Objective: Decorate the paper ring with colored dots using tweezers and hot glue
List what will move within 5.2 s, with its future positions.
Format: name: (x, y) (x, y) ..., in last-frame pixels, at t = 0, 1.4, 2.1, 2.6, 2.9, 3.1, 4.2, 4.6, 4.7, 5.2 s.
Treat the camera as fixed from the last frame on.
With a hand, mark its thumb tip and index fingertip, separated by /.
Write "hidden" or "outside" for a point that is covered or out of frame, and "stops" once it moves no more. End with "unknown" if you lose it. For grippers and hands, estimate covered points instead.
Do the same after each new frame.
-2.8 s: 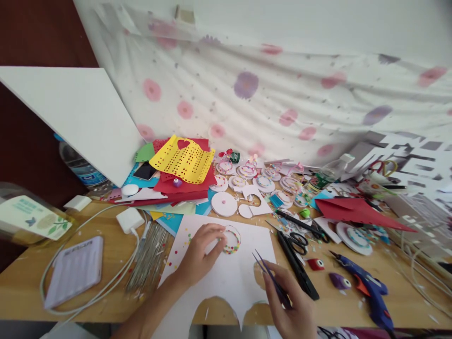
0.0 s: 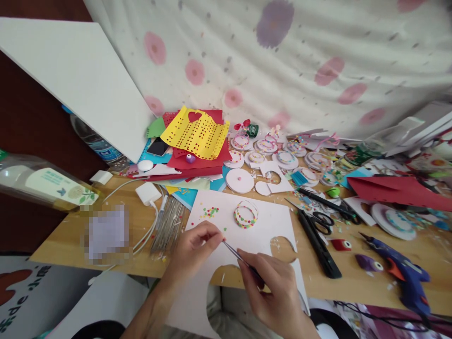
purple tweezers: (243, 263) (256, 269) (181, 247) (176, 262) (173, 268) (225, 260) (254, 277) stops
blue hot glue gun: (400, 266) (400, 266) (400, 266) (403, 264) (397, 260) outside (342, 262) stops
small red paper dot: (224, 240) (231, 243) hidden hidden hidden hidden (261, 260) stops
left hand: (223, 233)/(223, 242) (230, 239)/(232, 248) (174, 229)/(181, 241) unknown
right hand: (244, 263)/(236, 258) (250, 266)/(244, 269) (332, 257)/(327, 254) (385, 259)/(414, 284) (382, 261)/(397, 283) (417, 267)/(435, 290) (327, 275)/(350, 302) (329, 276)/(348, 299) (329, 275)/(351, 305) (332, 274)/(345, 290)

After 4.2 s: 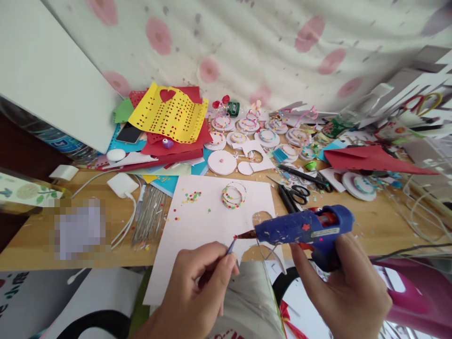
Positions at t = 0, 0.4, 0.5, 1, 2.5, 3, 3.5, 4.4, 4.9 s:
purple tweezers: (227, 254) (228, 254) (228, 253) (229, 253) (230, 248) (230, 242) (230, 241) (230, 238) (236, 256)
blue hot glue gun: (307, 229) (308, 228) (308, 228) (309, 228) (311, 219) (305, 216) (313, 215) (307, 210) (393, 227)
small red paper dot: (235, 237) (236, 237) (237, 238) (238, 236) (240, 229) (238, 225) (237, 224) (237, 223) (244, 217)
left hand: (233, 253)/(234, 284) (235, 252)/(234, 283) (235, 253)/(234, 285) (235, 250)/(234, 282) (241, 243)/(238, 271) (236, 237)/(237, 265) (236, 237)/(236, 262) (238, 235)/(238, 261) (251, 228)/(248, 254)
right hand: (296, 242)/(313, 262) (297, 242)/(311, 260) (297, 242)/(314, 264) (299, 240)/(309, 253) (290, 241)/(318, 253) (286, 238)/(311, 237) (290, 236)/(313, 236) (298, 229)/(308, 223) (365, 223)/(400, 249)

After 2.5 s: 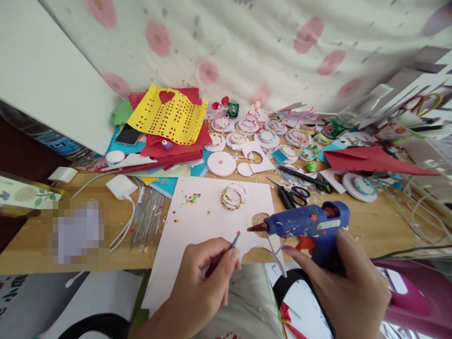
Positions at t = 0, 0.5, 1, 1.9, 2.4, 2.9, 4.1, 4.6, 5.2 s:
purple tweezers: (229, 251) (229, 245) (229, 244) (229, 241) (235, 260) (249, 256) (264, 213) (266, 215) (259, 216)
blue hot glue gun: (311, 222) (305, 219) (313, 218) (307, 213) (394, 229) (376, 229) stops
small red paper dot: (239, 233) (237, 228) (236, 227) (236, 226) (243, 220) (250, 217) (251, 198) (245, 201) (238, 204)
left hand: (240, 246)/(237, 275) (235, 241)/(236, 269) (235, 240)/(235, 266) (237, 238)/(237, 264) (251, 231)/(247, 258) (257, 230)/(261, 258) (241, 212)/(234, 176) (238, 206)/(234, 184) (239, 206)/(234, 185)
right hand: (290, 244)/(319, 256) (286, 241)/(311, 240) (290, 239)/(313, 239) (298, 231)/(308, 226) (366, 224)/(401, 251) (344, 232)/(331, 243) (262, 213)/(258, 224) (262, 217)/(261, 225) (255, 217)/(261, 230)

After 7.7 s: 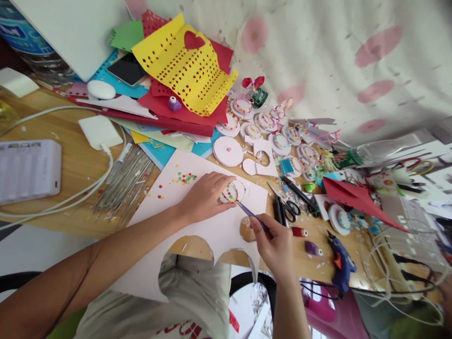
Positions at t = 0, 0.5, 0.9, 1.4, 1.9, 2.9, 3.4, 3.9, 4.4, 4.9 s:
purple tweezers: (254, 218) (263, 219) (261, 219) (246, 237) (207, 218) (227, 238) (220, 232) (221, 232) (227, 251) (238, 265)
small green paper dot: hidden hidden hidden (204, 205) (204, 205) (204, 205) (204, 205) (213, 209) (216, 223) (218, 238)
left hand: (235, 203)/(237, 180) (233, 202)/(238, 173) (227, 204)/(233, 159) (159, 213)/(158, 241) (170, 221)/(165, 248) (201, 209)/(201, 217) (169, 201)/(181, 191) (174, 206)/(186, 200) (206, 221)/(206, 226) (205, 230)/(207, 238)
right hand: (250, 219)/(250, 231) (262, 223)/(258, 234) (260, 221)/(251, 231) (240, 238)/(239, 226) (207, 216)/(203, 219) (222, 236)/(216, 225) (222, 230)/(216, 225) (221, 229)/(216, 224) (224, 252)/(222, 238) (230, 261)/(220, 252)

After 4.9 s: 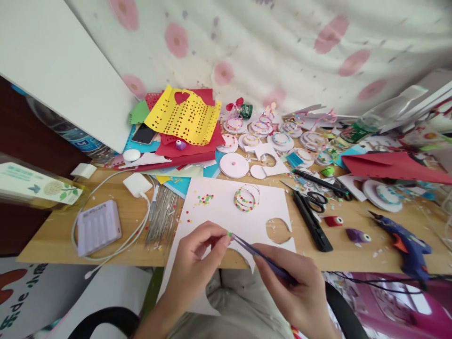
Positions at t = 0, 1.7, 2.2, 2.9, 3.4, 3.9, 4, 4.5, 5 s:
purple tweezers: (263, 259) (223, 240) (244, 252) (249, 259) (250, 258) (249, 255) stops
blue hot glue gun: (404, 240) hidden (362, 237) (335, 232) (339, 234) (338, 231) (338, 231) (335, 231) (334, 231)
small green paper dot: (230, 234) (226, 227) (253, 239) (259, 243) (260, 243) (259, 239) (259, 239) (256, 239) (255, 236)
left hand: (227, 235)/(231, 242) (228, 240)/(226, 268) (248, 252)/(244, 287) (254, 257)/(248, 293) (253, 258)/(248, 295) (254, 255)/(249, 291) (254, 255)/(249, 291) (253, 254)/(247, 290) (252, 252)/(246, 289)

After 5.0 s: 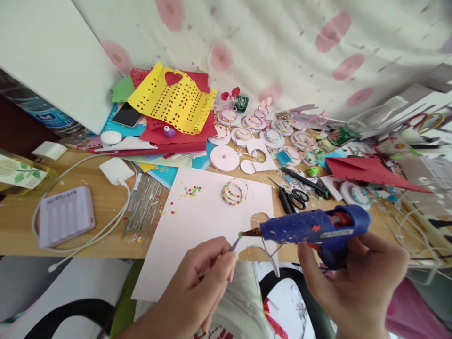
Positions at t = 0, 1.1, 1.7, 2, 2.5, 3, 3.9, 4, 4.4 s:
purple tweezers: (232, 250) (229, 245) (230, 245) (227, 244) (211, 260) (212, 258) (257, 226) (258, 212) (258, 215)
blue hot glue gun: (316, 229) (320, 223) (305, 221) (314, 223) (368, 220) (364, 228) (376, 231) stops
small green paper dot: (241, 234) (238, 229) (238, 229) (237, 227) (223, 216) (236, 217) (261, 197) (252, 192) (246, 199)
left hand: (236, 249)/(226, 284) (234, 243)/(225, 276) (234, 244)/(226, 277) (233, 242)/(226, 273) (224, 227)/(220, 250) (232, 231)/(217, 248) (232, 206)/(236, 217) (225, 196)/(228, 193) (234, 199)/(239, 190)
right hand: (296, 239)/(315, 245) (285, 238)/(321, 241) (279, 238)/(307, 239) (283, 238)/(313, 244) (343, 227)/(357, 239) (351, 227)/(369, 238) (258, 224)/(244, 236) (259, 216)/(249, 225) (258, 215)/(250, 224)

